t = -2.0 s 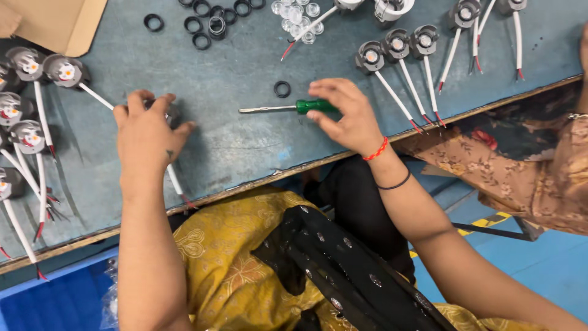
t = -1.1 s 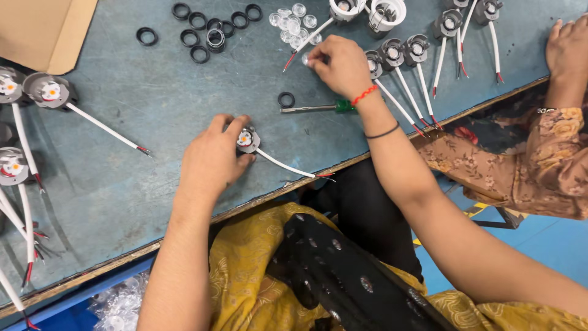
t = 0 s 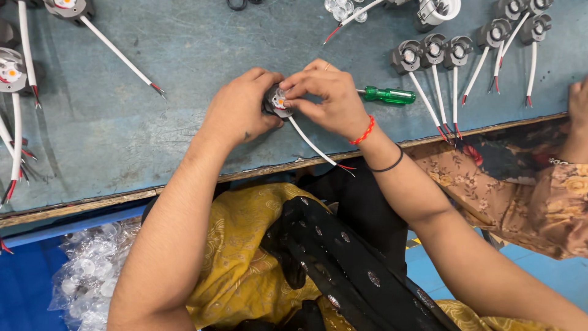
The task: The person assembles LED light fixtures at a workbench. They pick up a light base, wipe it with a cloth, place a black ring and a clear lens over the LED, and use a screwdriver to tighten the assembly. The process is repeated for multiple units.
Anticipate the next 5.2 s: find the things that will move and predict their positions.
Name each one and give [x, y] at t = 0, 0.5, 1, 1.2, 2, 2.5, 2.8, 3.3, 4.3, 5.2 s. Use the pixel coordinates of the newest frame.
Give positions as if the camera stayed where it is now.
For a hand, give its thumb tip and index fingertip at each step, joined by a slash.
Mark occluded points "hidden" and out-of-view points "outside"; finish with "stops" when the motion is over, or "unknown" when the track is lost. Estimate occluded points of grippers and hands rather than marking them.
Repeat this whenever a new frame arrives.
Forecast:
grey LED light base with white cable: [278, 101] [280, 100] [281, 101] [282, 100] [282, 101] [284, 93] [286, 92] [287, 89] [288, 89] [283, 90]
clear round lens: [280, 99] [282, 99] [283, 100] [284, 98] [283, 100] [285, 92] stops
black plastic ring: [316, 72] [316, 72] [316, 72] [316, 72] [316, 72] [316, 72] [318, 74] [296, 85] stops
left hand: [280, 125]/[281, 81] [280, 125]/[281, 81] [281, 126]/[283, 81] [282, 124]/[284, 81] [279, 126]/[284, 82] [280, 118]/[284, 69] [287, 117]/[284, 70] [289, 116]/[281, 59] [290, 114]/[284, 60] [287, 116]/[279, 62]
right hand: [288, 104]/[292, 96] [294, 109]/[288, 100] [302, 102]/[286, 94] [305, 105]/[285, 97] [333, 71]/[318, 59] [322, 79]/[318, 57] [320, 87]/[317, 64] [300, 103]/[293, 80] [302, 100]/[293, 91] [293, 102]/[295, 83]

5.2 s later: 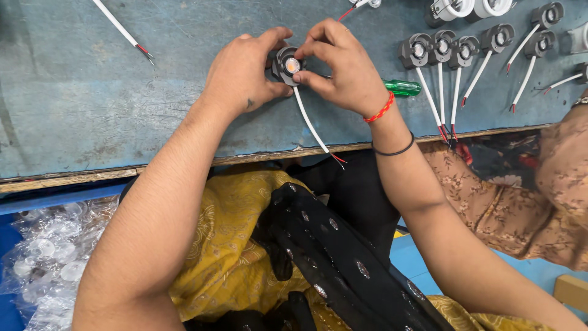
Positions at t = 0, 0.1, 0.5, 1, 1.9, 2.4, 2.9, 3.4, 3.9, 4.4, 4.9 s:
grey LED light base with white cable: [288, 66] [288, 66] [290, 68] [292, 66] [292, 54] [291, 60] [291, 60] [290, 62] [292, 59] [296, 61] [275, 29]
clear round lens: [292, 65] [292, 65] [294, 66] [296, 66] [296, 55] [293, 58] [294, 59] [295, 59] [297, 59] [299, 61] [280, 30]
black plastic ring: [292, 65] [292, 65] [294, 66] [297, 66] [298, 55] [297, 59] [297, 61] [296, 62] [299, 60] [302, 61] [283, 31]
left hand: [289, 96]/[289, 33] [288, 96]/[288, 33] [290, 96]/[290, 33] [291, 94]/[292, 37] [290, 84]/[290, 21] [287, 90]/[286, 11] [289, 91]/[289, 14] [289, 91]/[289, 14] [288, 90]/[288, 10] [289, 90]/[290, 13] [279, 58]/[274, 8]
right hand: [298, 81]/[303, 60] [297, 81]/[305, 59] [296, 75]/[301, 60] [293, 77]/[306, 60] [307, 69]/[303, 45] [297, 68]/[301, 50] [299, 69]/[313, 45] [296, 70]/[311, 46] [300, 71]/[311, 53] [305, 71]/[308, 53] [352, 84]/[365, 54]

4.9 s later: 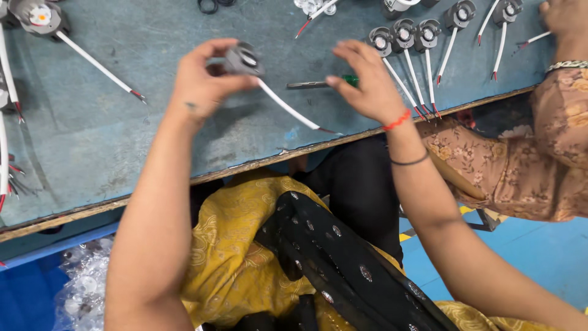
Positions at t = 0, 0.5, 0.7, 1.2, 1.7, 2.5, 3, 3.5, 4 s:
grey LED light base with white cable: [243, 61] outside [170, 8] [188, 13] [184, 9] outside outside outside [200, 6]
clear round lens: [248, 60] outside [173, 8] [190, 13] [188, 9] outside outside outside [203, 6]
black plastic ring: [248, 60] outside [173, 8] [190, 13] [188, 9] outside outside outside [203, 6]
green-handled screwdriver: [336, 83] [315, 18] [288, 50] [277, 50] [284, 45] [294, 32] [294, 35] [292, 36] [297, 44]
left hand: [252, 82]/[239, 44] outside outside outside outside outside outside outside outside
right hand: [325, 85]/[328, 57] [289, 53]/[280, 27] [267, 86]/[254, 67] [260, 88]/[248, 74] [259, 87]/[248, 74] [256, 77]/[244, 65] [253, 74]/[239, 66] [254, 74]/[239, 69] [267, 77]/[252, 77]

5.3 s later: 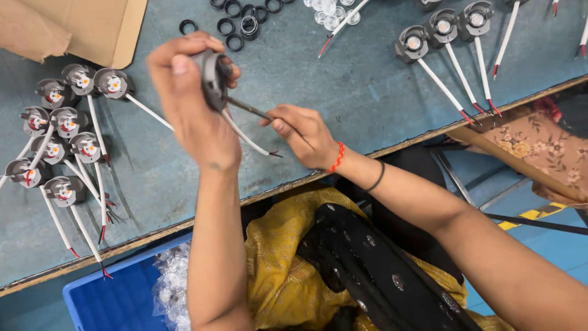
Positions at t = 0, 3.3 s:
grey LED light base with white cable: [213, 80] [199, 91]
black plastic ring: [221, 76] [200, 91]
green-handled screwdriver: [268, 118] [345, 88]
left hand: [175, 60]/[197, 54] [168, 82]/[190, 79]

